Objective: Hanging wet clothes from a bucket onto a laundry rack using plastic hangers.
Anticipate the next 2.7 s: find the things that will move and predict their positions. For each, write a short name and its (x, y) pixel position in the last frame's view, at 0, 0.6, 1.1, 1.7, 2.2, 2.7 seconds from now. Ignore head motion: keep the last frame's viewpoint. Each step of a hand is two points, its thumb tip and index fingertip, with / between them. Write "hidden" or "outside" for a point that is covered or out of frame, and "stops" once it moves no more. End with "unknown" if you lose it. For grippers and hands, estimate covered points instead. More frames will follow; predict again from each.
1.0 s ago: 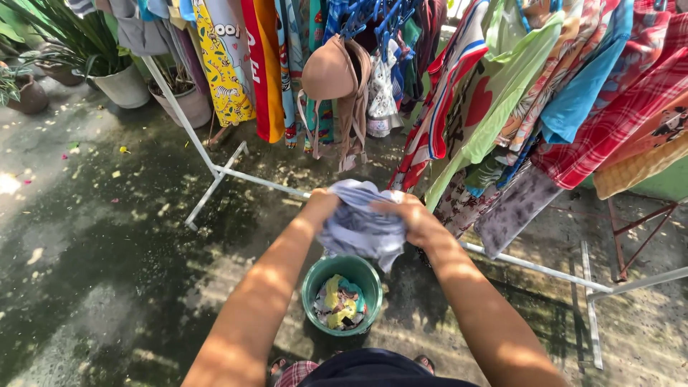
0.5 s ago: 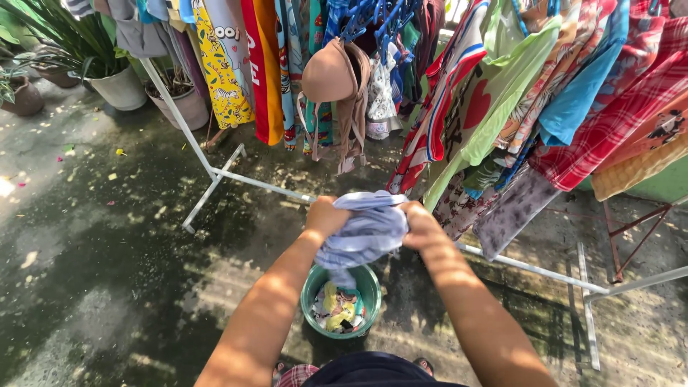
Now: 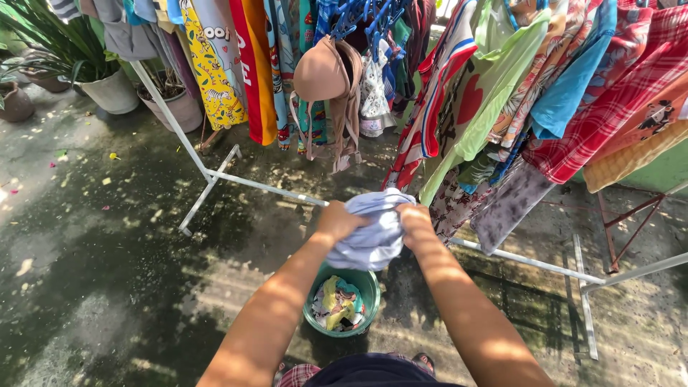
light blue striped garment: (371, 230) (374, 224) (365, 229) (380, 218) (375, 221) (357, 205)
left hand: (363, 216)/(359, 213) (373, 207)/(370, 197) (361, 235)/(352, 201) (357, 194)/(370, 193) (364, 203)/(386, 191) (357, 174)/(375, 177)
right hand: (392, 205)/(389, 204) (392, 220)/(397, 211) (399, 210)/(392, 205) (405, 188)/(388, 186) (404, 199)/(394, 194) (413, 183)/(407, 181)

